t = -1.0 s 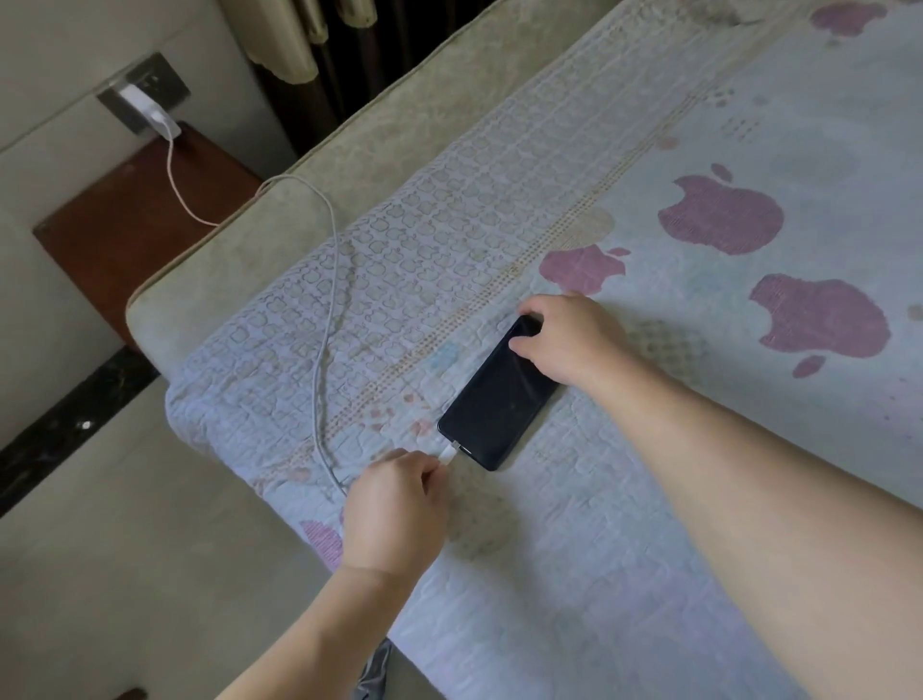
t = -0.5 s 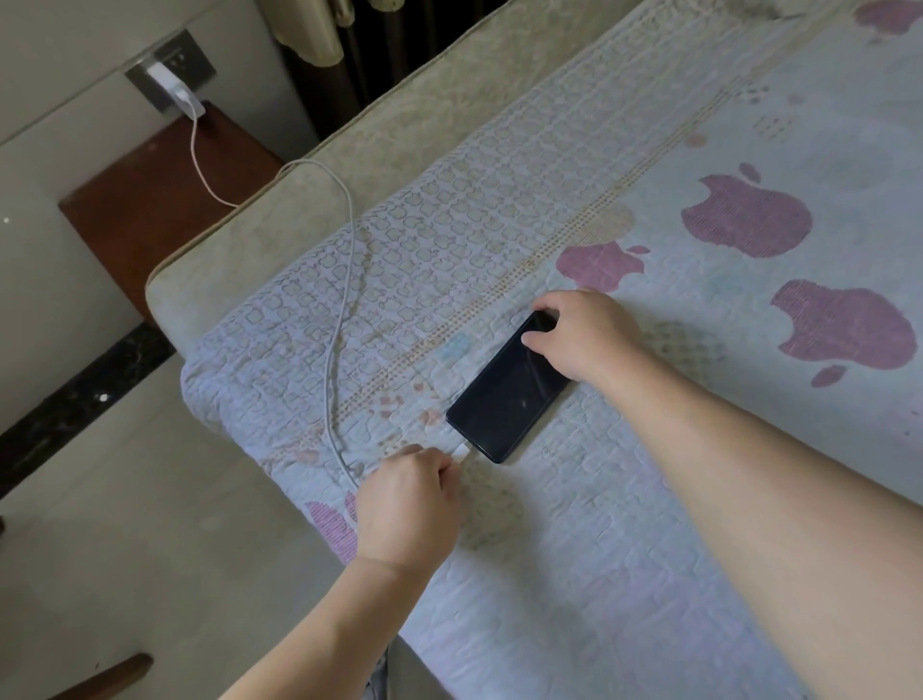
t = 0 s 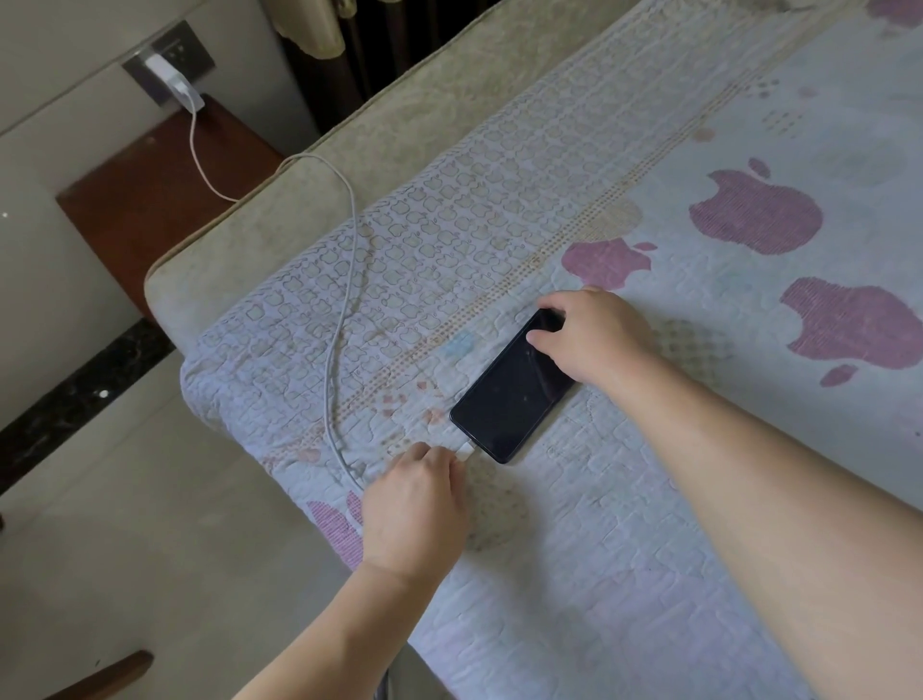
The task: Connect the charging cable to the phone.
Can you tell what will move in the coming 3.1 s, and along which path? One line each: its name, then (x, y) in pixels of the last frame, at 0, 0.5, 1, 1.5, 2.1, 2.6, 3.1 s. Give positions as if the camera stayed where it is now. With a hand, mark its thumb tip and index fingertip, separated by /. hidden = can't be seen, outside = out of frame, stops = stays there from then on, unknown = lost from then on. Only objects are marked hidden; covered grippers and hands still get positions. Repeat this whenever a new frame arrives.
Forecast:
left hand: (450, 450)/(448, 481) (451, 467)/(453, 484) (451, 469)/(440, 497) (444, 455)/(445, 481) (445, 455)/(440, 487) (451, 455)/(441, 483) (451, 449)/(439, 483)

